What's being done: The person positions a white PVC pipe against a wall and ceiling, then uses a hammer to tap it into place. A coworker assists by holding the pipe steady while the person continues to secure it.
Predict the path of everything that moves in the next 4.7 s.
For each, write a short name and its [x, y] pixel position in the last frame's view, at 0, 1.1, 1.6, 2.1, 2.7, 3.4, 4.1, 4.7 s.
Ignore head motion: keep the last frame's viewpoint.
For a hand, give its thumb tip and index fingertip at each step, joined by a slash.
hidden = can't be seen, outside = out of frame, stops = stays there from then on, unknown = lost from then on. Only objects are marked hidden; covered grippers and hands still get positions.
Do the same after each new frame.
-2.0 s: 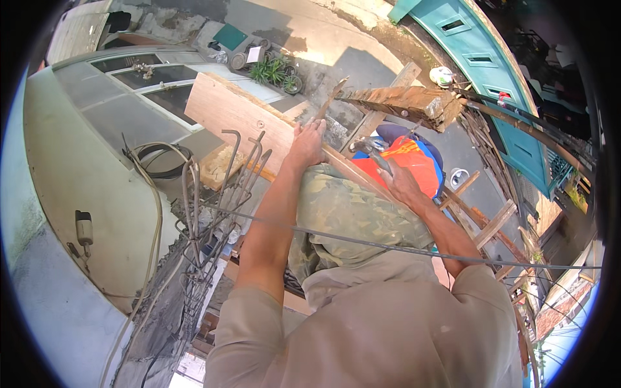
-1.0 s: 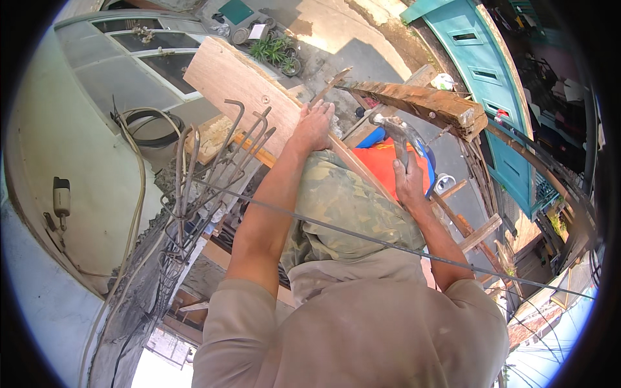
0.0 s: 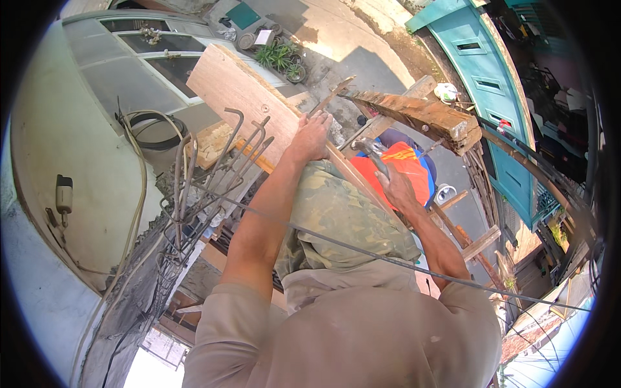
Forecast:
claw hammer: [376, 159] [410, 198] [370, 211] [341, 225] [334, 234] [147, 127] [177, 110] [168, 111]
left hand: [326, 162]/[328, 115] [337, 138]/[332, 116] [292, 210]/[286, 207] [206, 235]/[202, 232] [181, 181]/[185, 178] [182, 182]/[184, 176] [193, 179]/[196, 177] [195, 178]/[194, 173]
right hand: [374, 175]/[384, 172] [402, 190]/[414, 186] [388, 212]/[387, 231] [349, 228]/[360, 231] [344, 243]/[358, 241] [174, 132]/[178, 119] [206, 121]/[208, 117] [200, 121]/[201, 116]

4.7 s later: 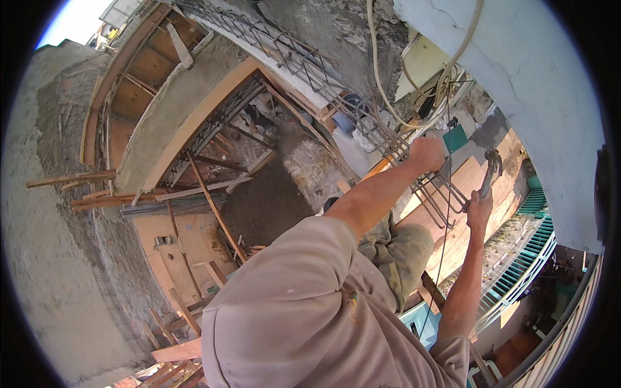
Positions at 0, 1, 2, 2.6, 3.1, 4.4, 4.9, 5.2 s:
claw hammer: [488, 175] [489, 179] [491, 180] [484, 194] [482, 183] [492, 195] [499, 188] [499, 188]
left hand: [433, 160]/[432, 156] [418, 197]/[416, 205] [432, 216]/[438, 197] [439, 215]/[440, 186] [440, 212]/[439, 186] [435, 210]/[434, 188] [434, 217]/[439, 202] [407, 222]/[413, 213]
right hand: [475, 192]/[476, 193] [474, 194]/[475, 196] [475, 196]/[475, 197] [465, 206]/[467, 207] [469, 201]/[469, 201] [475, 205]/[474, 203] [483, 198]/[483, 196] [482, 197]/[483, 196]

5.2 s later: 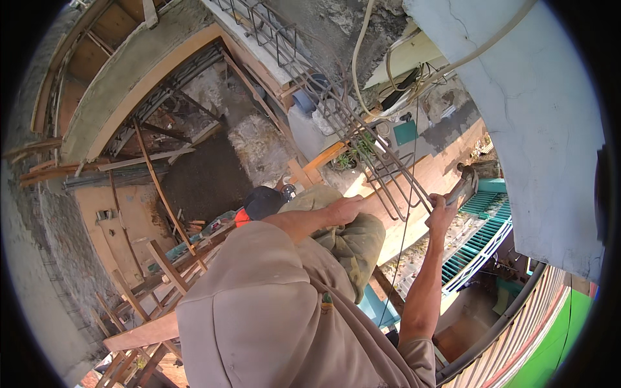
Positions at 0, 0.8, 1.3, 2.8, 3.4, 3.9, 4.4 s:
white PVC pipe: hidden outside outside outside outside outside [315, 18]
left hand: [357, 210]/[364, 202] [322, 199]/[326, 193] [322, 202]/[321, 201] unknown

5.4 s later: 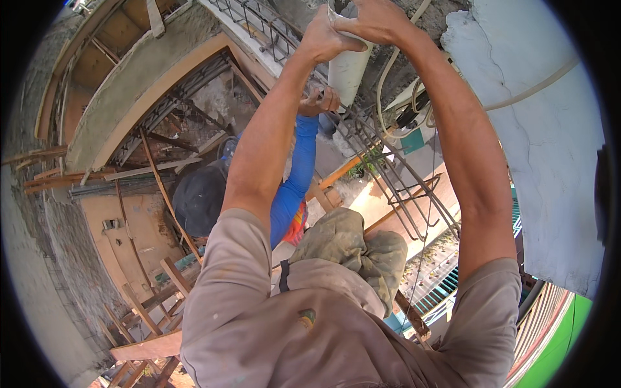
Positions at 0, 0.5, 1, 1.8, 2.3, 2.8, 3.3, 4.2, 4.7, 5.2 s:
white PVC pipe: [348, 60] [343, 56] [340, 53] [345, 53] [345, 62] [348, 62] [353, 64] [363, 67] [364, 67] [358, 61]
left hand: [366, 52]/[367, 39] [310, 112]/[301, 112] [331, 118]/[333, 116] [345, 105]/[338, 83] [347, 109]/[339, 82] [339, 109]/[333, 87] [343, 109]/[332, 84] [345, 123]/[330, 103] [346, 120]/[331, 103] [341, 114]/[327, 99]
right hand: [335, 25]/outside [329, 17]/outside [325, 5]/outside [328, 6]/[345, 6] [332, 23]/outside [332, 31]/outside [352, 39]/[356, 3] [360, 32]/outside [364, 27]/outside [354, 14]/outside

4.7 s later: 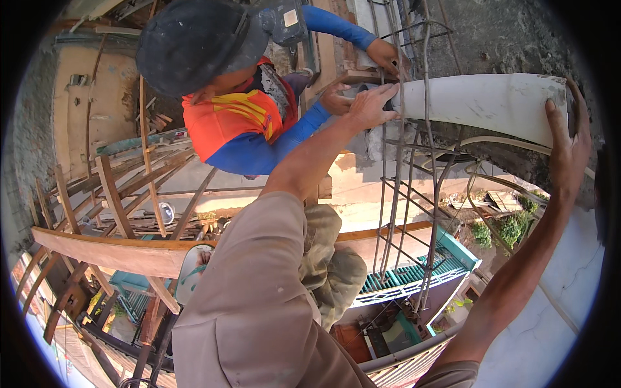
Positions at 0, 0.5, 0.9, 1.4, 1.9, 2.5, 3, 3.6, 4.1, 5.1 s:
white PVC pipe: [480, 103] [479, 91] [482, 86] [486, 98] [488, 102] [484, 87] [466, 78] [450, 52] [454, 51] [464, 46]
left hand: [398, 117]/[396, 87] [397, 107]/[395, 80] [409, 118]/[397, 80] [402, 116]/[403, 79] [404, 118]/[406, 79] [409, 118]/[412, 84] [391, 113]/[398, 93] [385, 114]/[390, 104] [387, 113]/[393, 102] [401, 101]/[401, 96]
right hand: [546, 102]/[569, 79] [546, 77]/[567, 73] [543, 73]/[563, 53] [546, 93]/[569, 66] [549, 106]/[571, 76] [548, 80]/[561, 50] [550, 91]/[544, 69] [511, 14]/[505, 2] [530, 43]/[521, 25] [517, 13]/outside

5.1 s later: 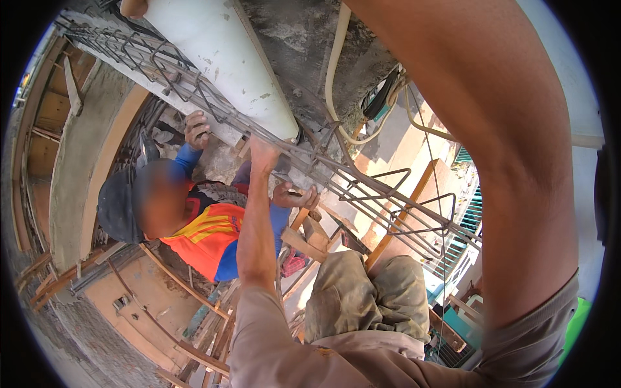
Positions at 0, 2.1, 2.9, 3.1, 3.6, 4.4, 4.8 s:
white PVC pipe: [225, 60] [291, 51] [288, 41] [239, 82] [234, 69] [229, 63] [229, 63]
left hand: [284, 135]/[281, 130] [285, 135]/[263, 120] [284, 134]/[265, 122] [277, 138]/[258, 125] [271, 140]/[256, 129] [261, 138]/[247, 132] outside

